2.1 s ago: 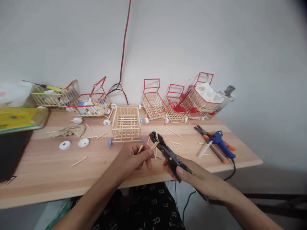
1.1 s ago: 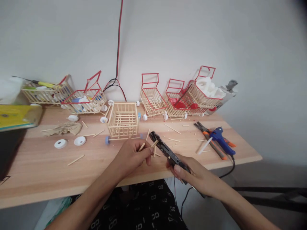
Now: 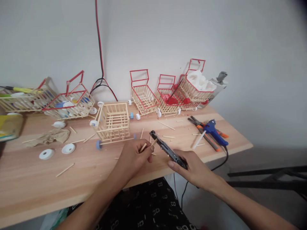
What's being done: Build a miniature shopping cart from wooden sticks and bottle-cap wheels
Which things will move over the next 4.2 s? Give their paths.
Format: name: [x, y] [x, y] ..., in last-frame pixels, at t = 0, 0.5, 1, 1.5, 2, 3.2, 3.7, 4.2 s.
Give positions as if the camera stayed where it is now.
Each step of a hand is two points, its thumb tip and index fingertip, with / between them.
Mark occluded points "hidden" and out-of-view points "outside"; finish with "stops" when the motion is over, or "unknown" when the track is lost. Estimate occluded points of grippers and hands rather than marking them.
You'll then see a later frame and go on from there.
black cutting pliers: [169, 151] [170, 149] [169, 149] [169, 148] [167, 148] [166, 132] [168, 134] [168, 134]
long wooden stick: [142, 149] [144, 142] [142, 143] [141, 143] [140, 144] [134, 146] [134, 147] [132, 166]
short wooden stick: [153, 144] [156, 138] [154, 138] [153, 139] [151, 141] [146, 135] [146, 135] [148, 153]
left hand: [154, 147]/[152, 158] [155, 142]/[153, 153] [155, 142]/[151, 154] [155, 141]/[151, 151] [153, 144]/[148, 154] [150, 139]/[150, 146] [151, 140]/[150, 146] [151, 160]/[145, 174]
right hand: [167, 163]/[173, 166] [167, 159]/[170, 161] [165, 158]/[172, 163] [165, 158]/[175, 162] [163, 159]/[177, 165] [161, 140]/[170, 126] [214, 135]/[202, 130] [145, 157]/[143, 160]

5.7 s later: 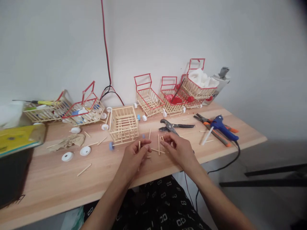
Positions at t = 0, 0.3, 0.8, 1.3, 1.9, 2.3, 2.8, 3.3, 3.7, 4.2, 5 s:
blue hot glue gun: [221, 125] [221, 125] [221, 125] [220, 123] [229, 125] [211, 130] [171, 140] [158, 149] [153, 150] stops
long wooden stick: [139, 149] [142, 150] [124, 153] [115, 154] [114, 152] [108, 154] [107, 162] [112, 159] [111, 160] stops
short wooden stick: [163, 139] [155, 146] hidden hidden hidden [114, 150] [121, 157] [124, 154] stops
left hand: [150, 145]/[151, 142] [157, 146]/[156, 145] [139, 149]/[135, 152] [126, 151]/[124, 155] [123, 151]/[123, 155] [119, 150]/[118, 154] [119, 158]/[120, 155] [124, 155]/[124, 154] [123, 154]/[124, 155] [124, 155]/[124, 156] [124, 155]/[120, 158]
right hand: [161, 142]/[162, 141] [155, 149]/[157, 151] [174, 141]/[171, 138] [221, 129]/[227, 125] [222, 129]/[229, 125] unknown

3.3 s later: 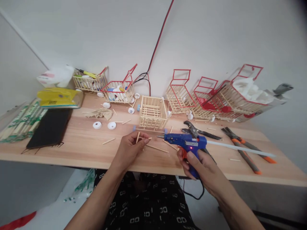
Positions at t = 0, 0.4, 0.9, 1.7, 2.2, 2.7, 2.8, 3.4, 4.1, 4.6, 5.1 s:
blue hot glue gun: [189, 145] [184, 145] [184, 145] [184, 145] [185, 146] [205, 143] [209, 142] [265, 140] [261, 145] [258, 149] [258, 149]
long wooden stick: [137, 139] [136, 140] [136, 140] [134, 139] [135, 140] [138, 141] [140, 141] [149, 140] [151, 143] [153, 148] [156, 150]
short wooden stick: [149, 139] [149, 139] [149, 139] [149, 138] [149, 139] [152, 133] [153, 133] [160, 132] [165, 133] stops
left hand: [150, 139]/[148, 139] [149, 139]/[147, 140] [149, 140]/[147, 140] [149, 140]/[144, 141] [148, 139]/[145, 141] [153, 135]/[148, 135] [155, 135]/[150, 134] [165, 135]/[154, 133] [168, 136]/[157, 135] [168, 136]/[158, 137] [167, 137]/[159, 140]
right hand: [185, 152]/[180, 157] [180, 153]/[176, 159] [179, 152]/[177, 160] [178, 152]/[179, 160] [176, 154]/[173, 157] unknown

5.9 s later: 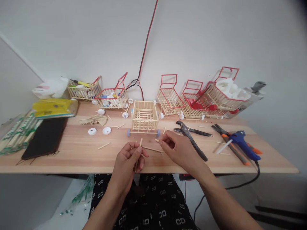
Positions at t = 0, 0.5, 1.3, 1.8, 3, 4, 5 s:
long wooden stick: [140, 146] [146, 144] [148, 145] stops
left hand: [144, 146]/[141, 147] [149, 146]/[146, 148] [152, 148]/[147, 148] [152, 149]/[147, 149] [151, 148]/[147, 148] [150, 148]/[148, 150] [151, 149]/[147, 152]

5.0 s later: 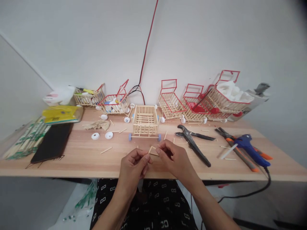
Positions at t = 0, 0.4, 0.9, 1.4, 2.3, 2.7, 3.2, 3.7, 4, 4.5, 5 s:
right hand: [158, 150]/[159, 154] [157, 150]/[158, 154] [156, 149]/[157, 153] [157, 150]/[155, 153] [157, 150]/[156, 155] [155, 150]/[153, 153] [154, 151]/[151, 153] [153, 151]/[150, 154] [153, 151]/[151, 154] [154, 153]/[151, 156] [154, 154]/[150, 157]

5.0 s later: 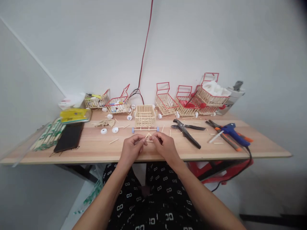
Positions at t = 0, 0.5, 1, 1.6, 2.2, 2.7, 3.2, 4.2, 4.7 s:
long wooden stick: [146, 137] [156, 142] [152, 139] [153, 109] [150, 113] [151, 111] [151, 111] [151, 113] [151, 114]
short wooden stick: [150, 134] [160, 140] [155, 137] [156, 108] [154, 112] [155, 109] [155, 110] [155, 112] [155, 113]
left hand: [148, 139]/[148, 140] [157, 145]/[157, 146] [151, 141]/[152, 142] [152, 112]/[155, 113] [150, 115]/[153, 113] [152, 111]/[154, 111] [150, 113]/[152, 113] [151, 115]/[152, 115] [151, 116]/[152, 116]
right hand: [153, 137]/[150, 141] [162, 143]/[159, 147] [158, 139]/[155, 142] [159, 111]/[155, 114] [157, 113]/[154, 116] [158, 110]/[155, 113] [156, 112]/[154, 115] stops

